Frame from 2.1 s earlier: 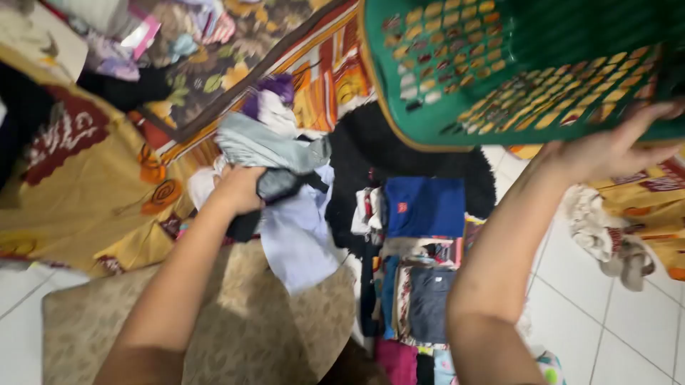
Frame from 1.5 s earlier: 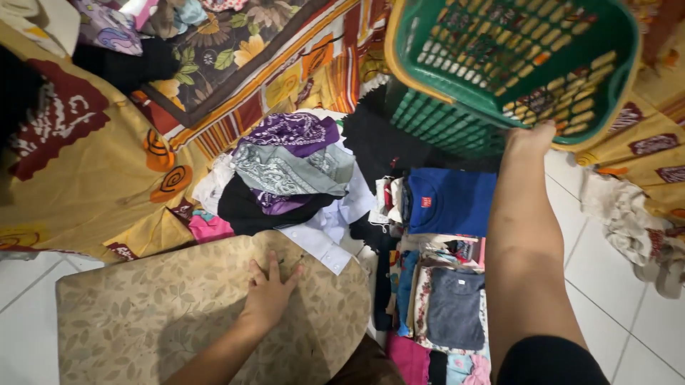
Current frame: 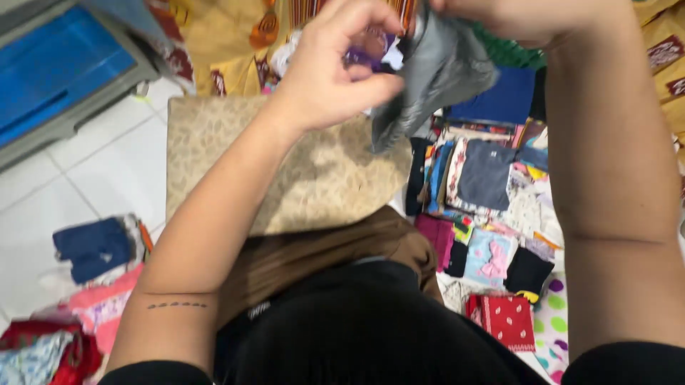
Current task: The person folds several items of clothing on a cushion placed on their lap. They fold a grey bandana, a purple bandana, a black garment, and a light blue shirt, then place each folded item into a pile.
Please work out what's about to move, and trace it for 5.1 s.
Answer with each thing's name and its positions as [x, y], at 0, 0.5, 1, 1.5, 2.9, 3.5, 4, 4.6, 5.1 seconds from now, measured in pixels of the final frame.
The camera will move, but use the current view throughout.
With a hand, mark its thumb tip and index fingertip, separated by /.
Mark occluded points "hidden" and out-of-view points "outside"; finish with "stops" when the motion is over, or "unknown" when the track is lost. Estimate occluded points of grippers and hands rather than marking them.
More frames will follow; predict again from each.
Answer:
grey paisley bandana: [433, 75] [384, 130] [322, 19] [291, 137] [303, 203] [336, 119] [317, 127] [360, 135] [388, 151]
left hand: [392, 74]/[389, 19] [303, 38]/[306, 40] [145, 47]/[143, 34] [186, 236]/[199, 227] [155, 292]/[161, 283] [235, 106]/[237, 106] [220, 149]/[218, 146] [279, 119]/[303, 113] [267, 140]/[283, 110]
right hand: [424, 1]/[420, 8] [353, 35]/[360, 22] [501, 5]/outside [403, 201]/[397, 198] [420, 266]/[410, 262] [416, 152]/[404, 155] [409, 189]/[408, 183] [529, 99]/[511, 93] [516, 135]/[516, 107]

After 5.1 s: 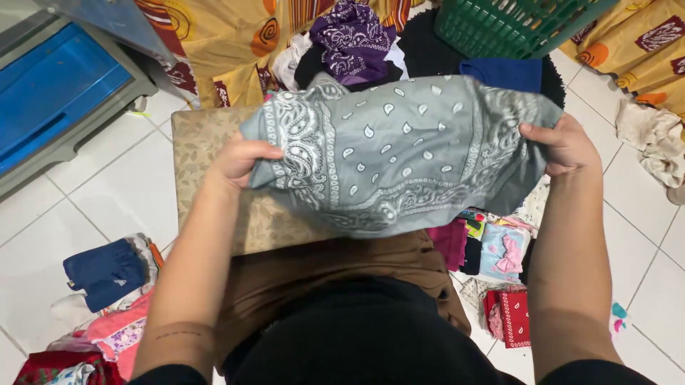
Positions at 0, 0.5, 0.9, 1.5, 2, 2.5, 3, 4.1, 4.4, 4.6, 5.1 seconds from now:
grey paisley bandana: [396, 153] [358, 95] [376, 72] [370, 75] [339, 155] [336, 171] [349, 168] [362, 138] [351, 154] [334, 173] [291, 115]
left hand: [280, 149]/[292, 118] [192, 44]/[189, 37] [186, 37]/[191, 21] [193, 59]/[196, 44] [219, 204]/[218, 201] [228, 220]/[235, 213] [325, 152]/[329, 149] [267, 116]/[269, 106] [244, 150]/[243, 135] [218, 153]/[219, 141] [190, 126]/[192, 116]
right hand: [524, 129]/[522, 101] [545, 78]/[549, 71] [563, 60]/[574, 37] [548, 74]/[547, 66] [467, 197]/[466, 192] [459, 212]/[456, 208] [385, 143]/[383, 135] [444, 147]/[452, 136] [445, 142]/[452, 123] [420, 153]/[423, 138] [376, 122]/[376, 115]

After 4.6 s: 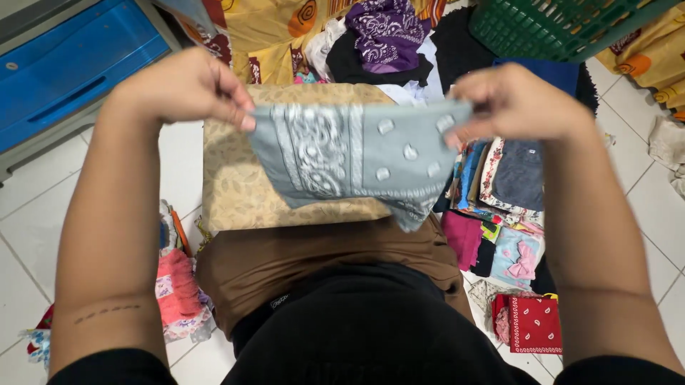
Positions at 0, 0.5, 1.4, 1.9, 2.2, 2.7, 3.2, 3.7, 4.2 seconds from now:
grey paisley bandana: [359, 155] [313, 92] [326, 161] [324, 153] [324, 152] [334, 150] [338, 136] [366, 87] [341, 175]
left hand: [246, 127]/[247, 114] [220, 98]/[222, 88] [272, 165]/[263, 150] [288, 177]/[282, 151] [306, 167]/[308, 148] [321, 176]/[305, 146] [325, 161]/[316, 98] [346, 112]/[350, 106] [321, 220]/[343, 209]
right hand: [449, 140]/[453, 125] [403, 108]/[404, 100] [383, 148]/[382, 153] [372, 151]/[380, 145] [332, 161]/[333, 154] [365, 156]/[386, 141] [348, 165]/[356, 148] [381, 108]/[373, 99] [375, 206]/[362, 207]

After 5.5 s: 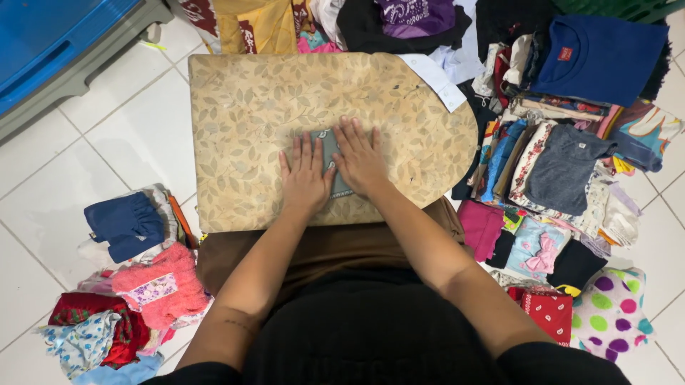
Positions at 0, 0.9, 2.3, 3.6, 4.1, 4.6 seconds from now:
grey paisley bandana: [332, 163] [424, 191] [555, 321] stops
purple paisley bandana: [415, 17] [415, 17] [415, 17] [473, 80] [598, 221] outside
left hand: [334, 168]/[317, 139] [342, 174]/[326, 159] [412, 219]/[415, 191] [502, 276]/[556, 248] [426, 204]/[454, 177] [91, 6]/outside
right hand: [335, 153]/[339, 123] [424, 202]/[431, 168] [467, 143]/[474, 132] [522, 283]/[503, 268] unknown

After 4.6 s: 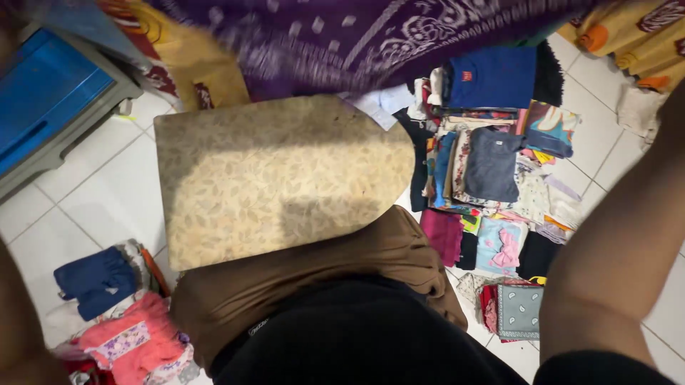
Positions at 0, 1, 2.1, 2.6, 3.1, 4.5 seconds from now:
purple paisley bandana: [359, 37] [321, 176] [426, 138] [462, 65] [363, 26] [298, 166]
left hand: [95, 63]/[99, 51] [182, 264]/[206, 242] [298, 68]/[308, 47] outside outside [192, 232]/[194, 227]
right hand: [621, 90]/[613, 76] [474, 201]/[464, 199] [569, 134]/[565, 121] outside outside [432, 179]/[427, 172]

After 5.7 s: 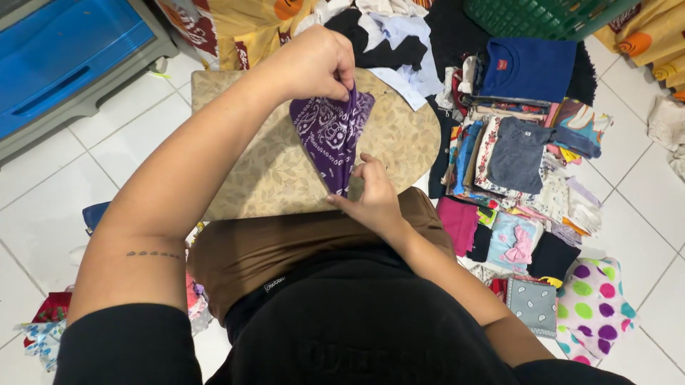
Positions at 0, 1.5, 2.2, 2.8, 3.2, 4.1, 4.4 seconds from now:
purple paisley bandana: [332, 137] [321, 156] [323, 163] [317, 157] [319, 161] [367, 114] [362, 71]
left hand: [343, 97]/[347, 84] [262, 213]/[267, 210] [287, 177]/[287, 156] [295, 164]/[294, 141] [312, 169]/[282, 143] [350, 113]/[358, 95] [330, 99]/[340, 83]
right hand: [328, 199]/[356, 170] [396, 196]/[380, 187] [372, 152]/[376, 160] [333, 151]/[333, 136] [352, 146]/[362, 120] [399, 73]/[381, 66] [373, 103]/[370, 90]

